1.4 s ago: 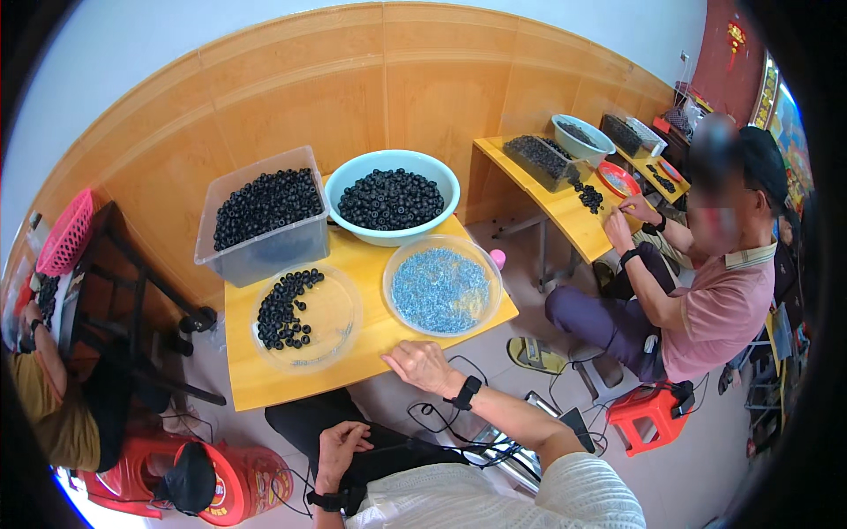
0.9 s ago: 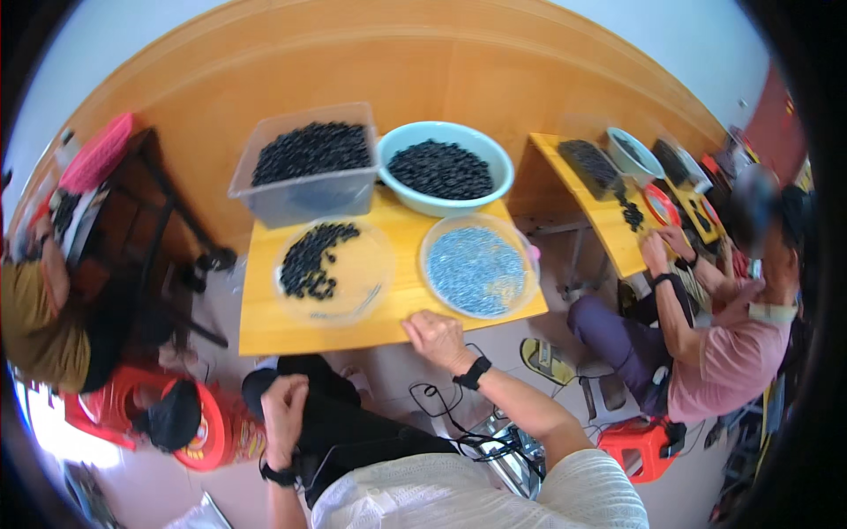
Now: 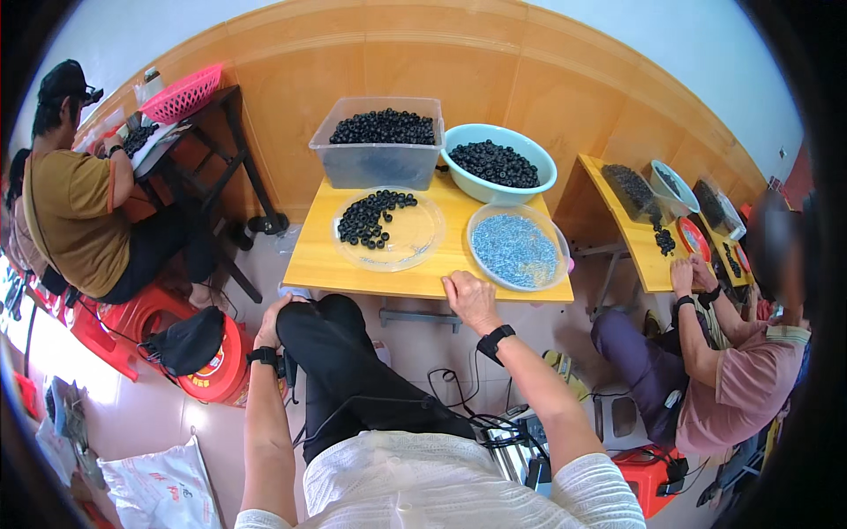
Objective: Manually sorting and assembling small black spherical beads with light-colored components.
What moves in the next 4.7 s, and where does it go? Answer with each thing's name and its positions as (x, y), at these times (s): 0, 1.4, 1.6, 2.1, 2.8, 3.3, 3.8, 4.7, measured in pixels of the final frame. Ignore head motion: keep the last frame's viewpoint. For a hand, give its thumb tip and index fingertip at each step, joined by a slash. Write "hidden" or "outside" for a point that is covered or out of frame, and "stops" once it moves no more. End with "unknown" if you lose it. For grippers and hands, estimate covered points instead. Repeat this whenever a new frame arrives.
left hand: (286, 293)/(299, 301) (298, 328)/(293, 304) (294, 329)/(285, 303) (295, 336)/(280, 303) (297, 332)/(279, 300) (309, 325)/(294, 292) (318, 331)/(302, 295) (314, 343)/(293, 303)
right hand: (446, 280)/(457, 284) (451, 282)/(459, 286) (452, 283)/(460, 287) (452, 283)/(459, 287) (462, 284)/(468, 287) (466, 349)/(462, 353) (460, 367)/(458, 357) (461, 369)/(464, 362)

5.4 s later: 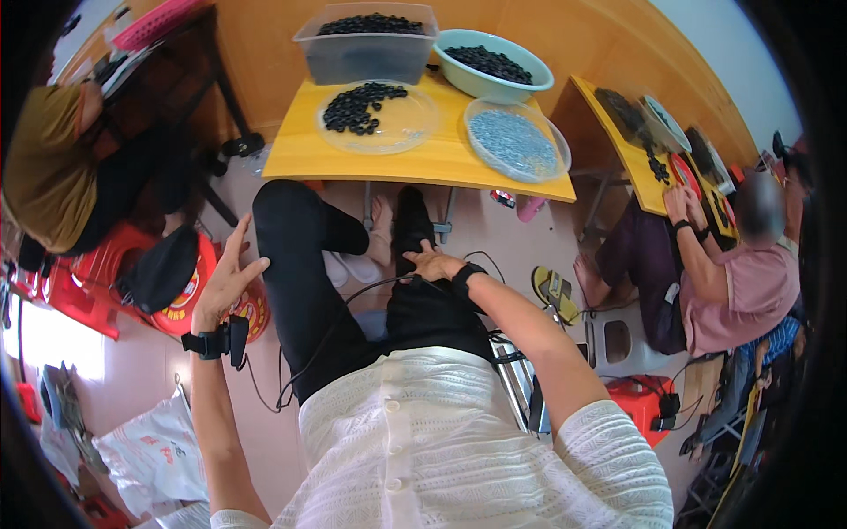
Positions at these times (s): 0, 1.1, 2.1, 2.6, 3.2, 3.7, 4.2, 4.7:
left hand: (267, 262)/(249, 214) (375, 297)/(376, 254) (377, 278)/(379, 227) (364, 273)/(367, 229) unknown
right hand: (399, 279)/(401, 255) (405, 286)/(406, 262) (429, 277)/(424, 266) (514, 160)/(514, 144) (521, 152)/(518, 149) (514, 155)/(511, 145) (549, 109)/(535, 106) (508, 166)/(503, 146)

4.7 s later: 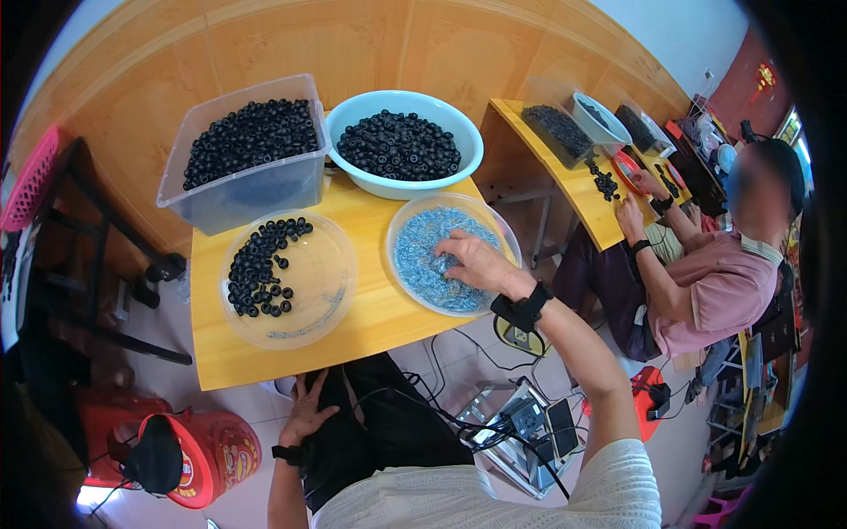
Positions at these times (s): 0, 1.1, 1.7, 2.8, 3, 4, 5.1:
small cluster of silvery-blue metal components: hidden (480, 233) hidden (453, 261) (440, 261) (434, 258) (330, 278)
left hand: (337, 412)/(325, 371) (389, 297)/(388, 291) (388, 298)/(389, 295) (400, 275)/(399, 263) (430, 263)/(431, 253) (428, 257)/(434, 261) (318, 270)/(327, 280)
right hand: (448, 275)/(437, 253) (479, 228)/(476, 234) (450, 280)/(440, 263) (460, 259)/(454, 238) (449, 263)/(445, 234) (441, 259)/(438, 255) (336, 277)/(334, 274)

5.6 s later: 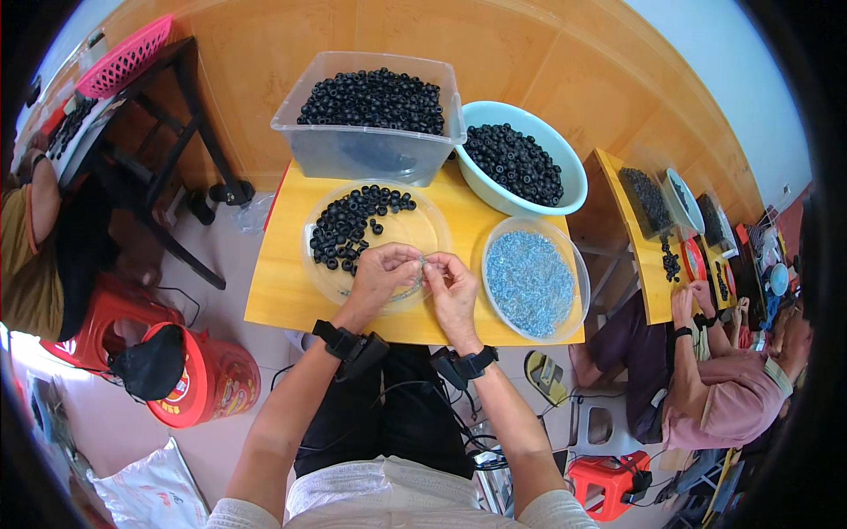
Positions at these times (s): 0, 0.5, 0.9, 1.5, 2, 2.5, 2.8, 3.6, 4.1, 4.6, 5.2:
left hand: (416, 265)/(419, 255) (414, 267)/(415, 261) (415, 268)/(418, 261) (417, 268)/(417, 264) (413, 263)/(412, 273) (414, 265)/(414, 271) (422, 278)/(417, 264) (411, 267)/(412, 264) (414, 270)/(414, 272) (413, 266)/(411, 279) (408, 261)/(408, 284)

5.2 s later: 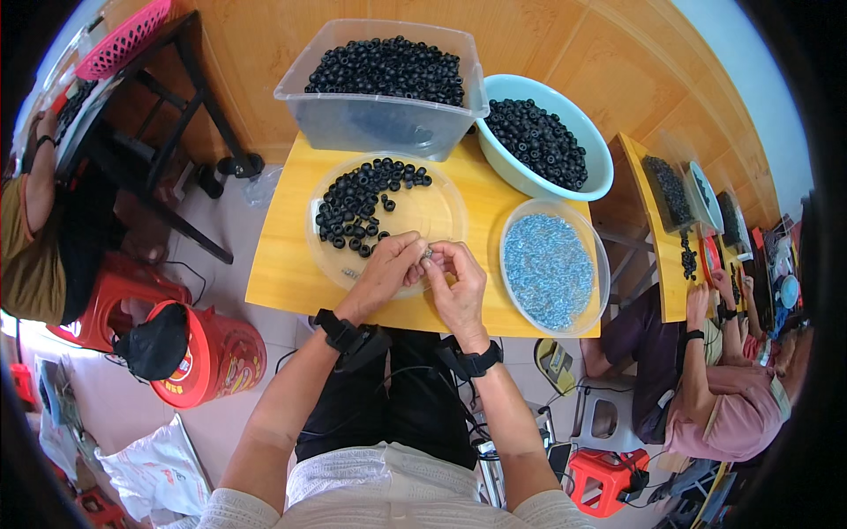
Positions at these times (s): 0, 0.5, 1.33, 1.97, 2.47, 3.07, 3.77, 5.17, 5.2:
left hand: (422, 242)/(420, 266) (420, 235)/(422, 253) (422, 237)/(421, 262) (426, 243)/(426, 256) (420, 240)/(416, 262) (414, 232)/(417, 257) stops
right hand: (430, 261)/(435, 249) (435, 257)/(440, 247) (433, 260)/(434, 248) (439, 259)/(441, 248) (430, 260)/(432, 252) (438, 258)/(440, 248) (462, 259)/(463, 247) (473, 206)/(464, 197) (474, 208)/(466, 200)

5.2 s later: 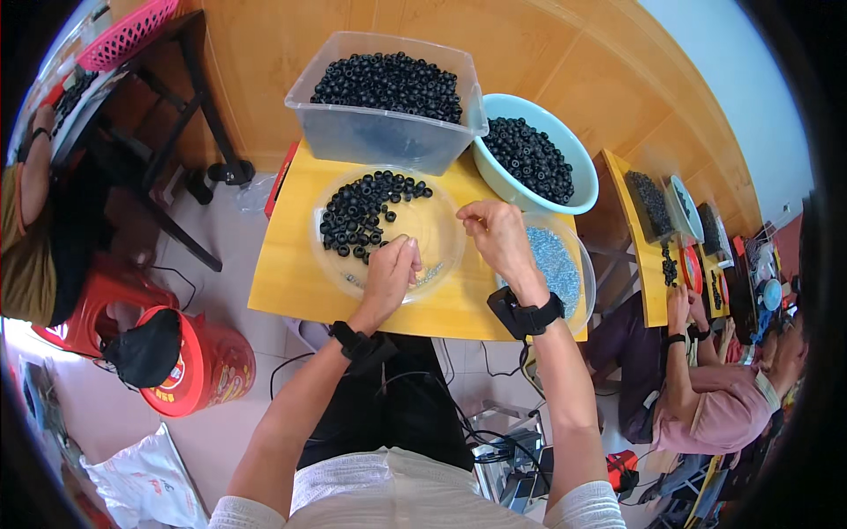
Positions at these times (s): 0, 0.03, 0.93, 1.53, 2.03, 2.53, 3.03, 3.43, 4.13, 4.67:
small cluster of silvery-blue metal components: hidden hidden hidden (441, 253) (431, 255) (429, 255) stops
left hand: (413, 240)/(417, 264) (414, 239)/(417, 265) (420, 245)/(421, 265) (425, 248)/(435, 248) (427, 257)/(430, 254) (426, 256)/(431, 252) (424, 255)/(426, 251) (419, 254)/(421, 245) stops
right hand: (472, 218)/(464, 209) (474, 220)/(466, 212) (416, 183)/(408, 174) (443, 261)/(441, 247) (431, 267)/(431, 248) (432, 257)/(434, 253) (432, 258)/(437, 247) (429, 255)/(427, 252) (433, 256)/(435, 252) (430, 250)/(427, 252)

